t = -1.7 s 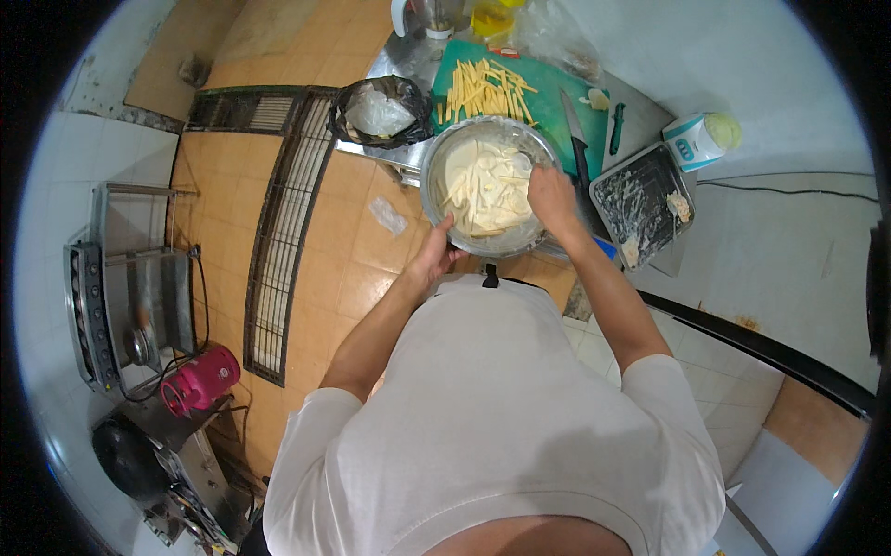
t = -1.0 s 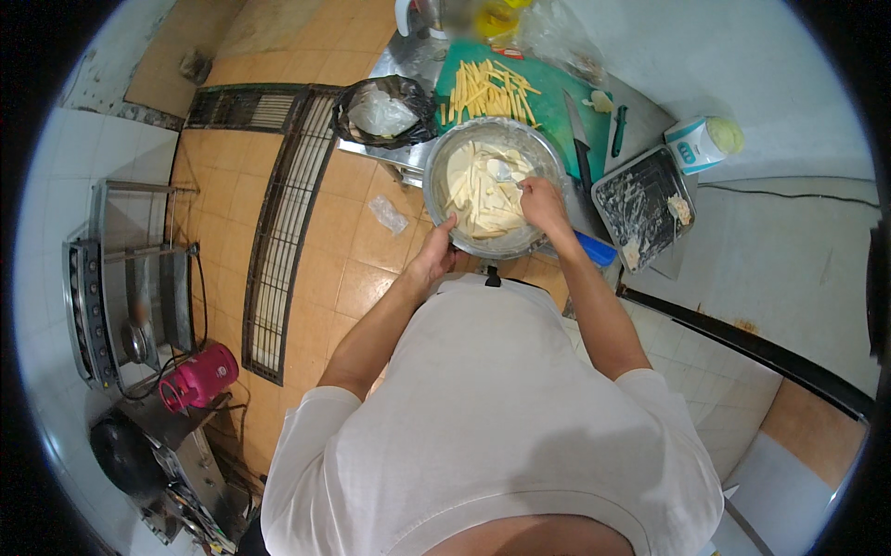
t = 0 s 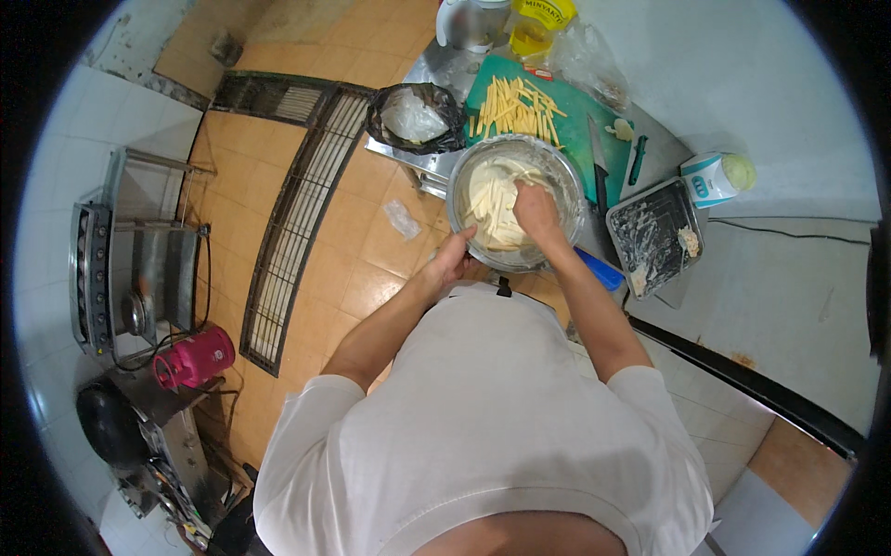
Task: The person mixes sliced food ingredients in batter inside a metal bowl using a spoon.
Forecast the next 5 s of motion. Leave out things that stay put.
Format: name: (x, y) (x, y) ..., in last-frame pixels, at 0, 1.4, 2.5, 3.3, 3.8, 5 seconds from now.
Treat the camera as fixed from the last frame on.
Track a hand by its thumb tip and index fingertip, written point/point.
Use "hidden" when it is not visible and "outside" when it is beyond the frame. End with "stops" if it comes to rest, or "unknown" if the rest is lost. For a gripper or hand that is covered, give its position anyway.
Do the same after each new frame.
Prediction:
metal spoon: (514, 179) (535, 193) (544, 202) (540, 219) (521, 221) (511, 209)
right hand: (524, 194)/(520, 188) (548, 211)/(548, 207) (548, 216)/(548, 216) (549, 224)/(549, 226) (534, 231)/(534, 236) (522, 226)/(521, 222)

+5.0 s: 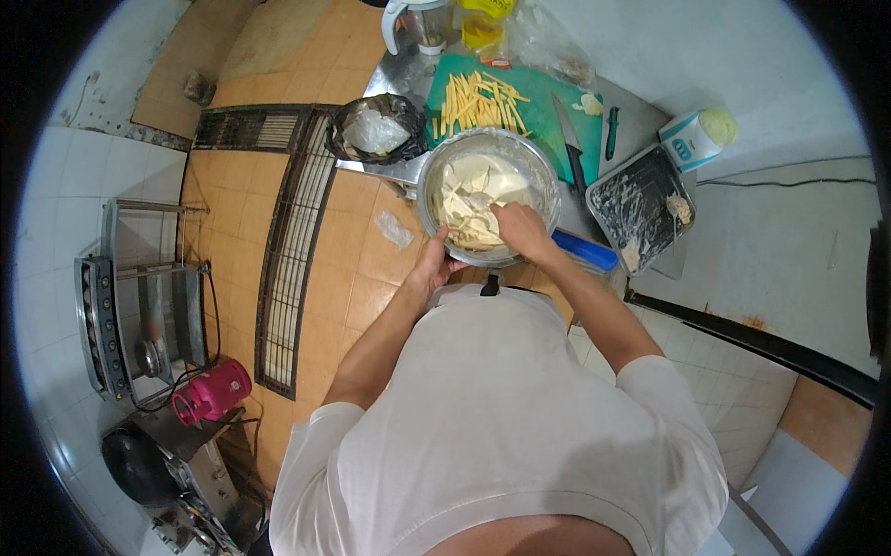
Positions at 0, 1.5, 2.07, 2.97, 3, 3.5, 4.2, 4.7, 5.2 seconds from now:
metal spoon: (487, 204) (485, 227) (512, 216) (487, 192) (480, 201) (511, 193) (486, 218) (492, 199) (495, 201)
right hand: (501, 219)/(500, 215) (493, 238)/(496, 241) (523, 220)/(523, 221) (505, 207)/(498, 203) (503, 212)/(495, 206) (520, 200)/(521, 204) (506, 229)/(499, 224) (509, 210)/(501, 204) (509, 210)/(501, 203)

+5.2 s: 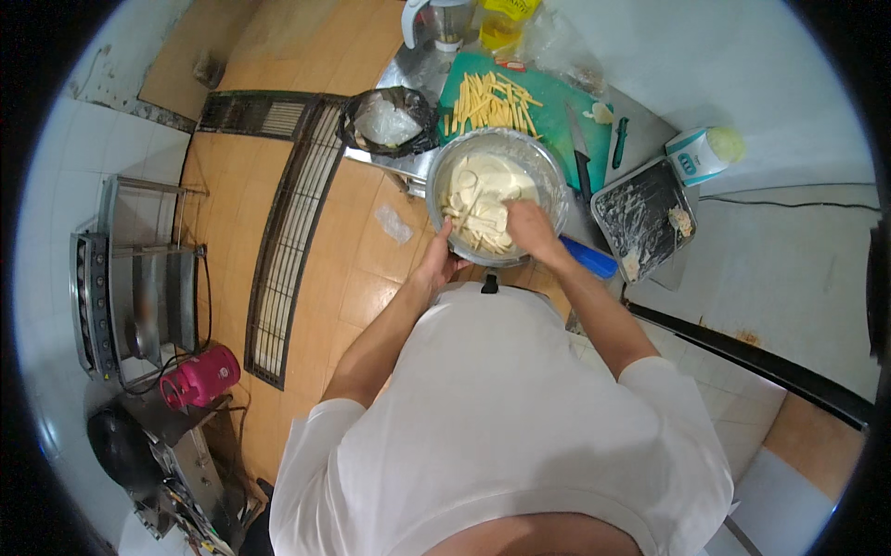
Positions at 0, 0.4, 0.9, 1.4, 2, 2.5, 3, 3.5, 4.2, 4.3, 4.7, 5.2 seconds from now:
metal spoon: (500, 203) (500, 220) (481, 224) (515, 203) (485, 227) (525, 181) (482, 221) (469, 208) (488, 239) (484, 225) (517, 193) (495, 198)
left hand: (448, 219)/(466, 222) (443, 222)/(462, 228) (442, 218)/(462, 225) (441, 218)/(461, 224) (443, 220)/(462, 226) (444, 219)/(463, 225) (444, 220)/(463, 226) (458, 246)/(466, 236) stops
right hand: (513, 212)/(505, 205) (519, 227)/(514, 224) (498, 236)/(492, 232) (526, 209)/(521, 207) (505, 233)/(500, 232) (529, 181)/(530, 186) (502, 233)/(496, 231) (487, 223)/(482, 220) (506, 241)/(504, 243) (501, 234)/(501, 236) (534, 202)/(533, 203) (511, 213)/(510, 215)

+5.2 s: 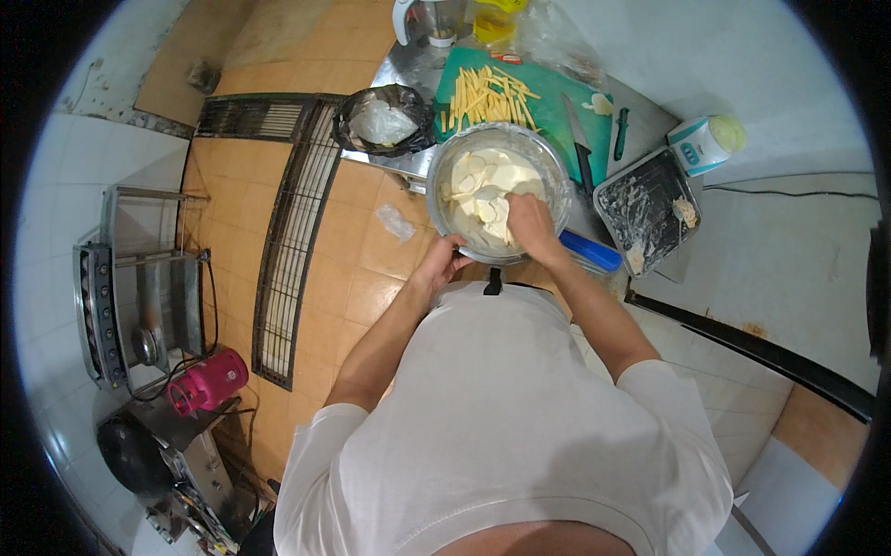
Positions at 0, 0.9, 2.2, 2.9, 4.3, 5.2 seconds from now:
metal spoon: (496, 193) (508, 188) (493, 214) (496, 200) (494, 168) (476, 168)
right hand: (513, 207)/(512, 210) (533, 197)/(523, 191) (520, 216)/(508, 213) (519, 201)/(514, 199) (517, 181)/(507, 176) (500, 178)/(487, 169)

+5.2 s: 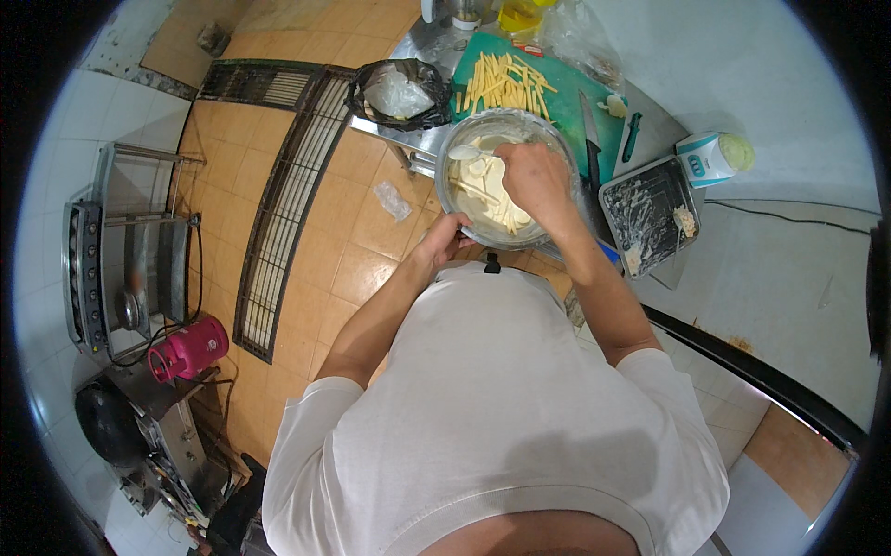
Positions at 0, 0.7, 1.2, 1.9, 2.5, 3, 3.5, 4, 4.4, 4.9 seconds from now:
metal spoon: (491, 150) (484, 148) (489, 157) (477, 164) (527, 176) (512, 188) (480, 179) (517, 184) (507, 195) (509, 172)
right hand: (515, 163)/(502, 153) (508, 160)/(495, 154) (508, 164)/(498, 159) (501, 175)/(491, 169) (545, 184)/(541, 179) (532, 189)/(527, 188) (503, 183)/(495, 180) (539, 184)/(538, 183) (531, 196)/(532, 199) (536, 176)/(535, 176)

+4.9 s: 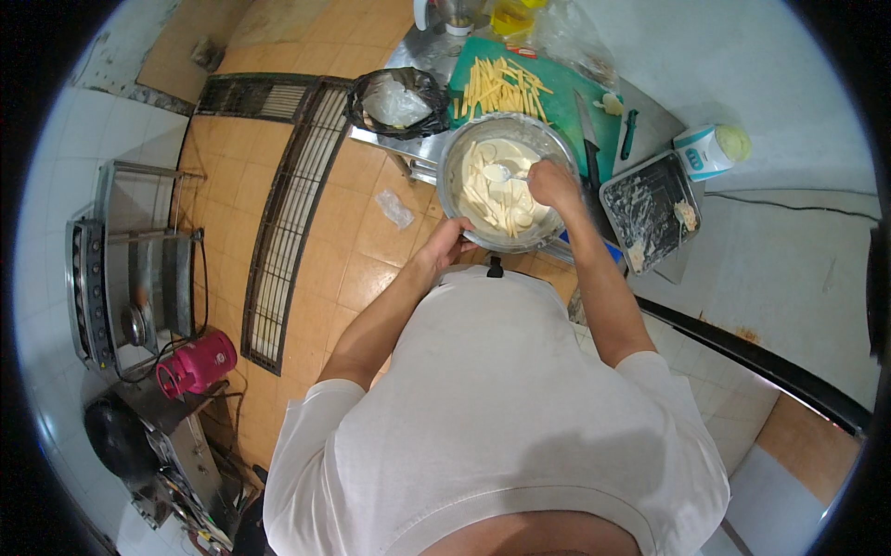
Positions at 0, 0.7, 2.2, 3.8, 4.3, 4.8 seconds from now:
right hand: (537, 178)/(535, 178) (521, 168)/(515, 166) (538, 187)/(537, 187) (529, 182)/(528, 185) (524, 196)/(520, 193) (534, 180)/(524, 174)

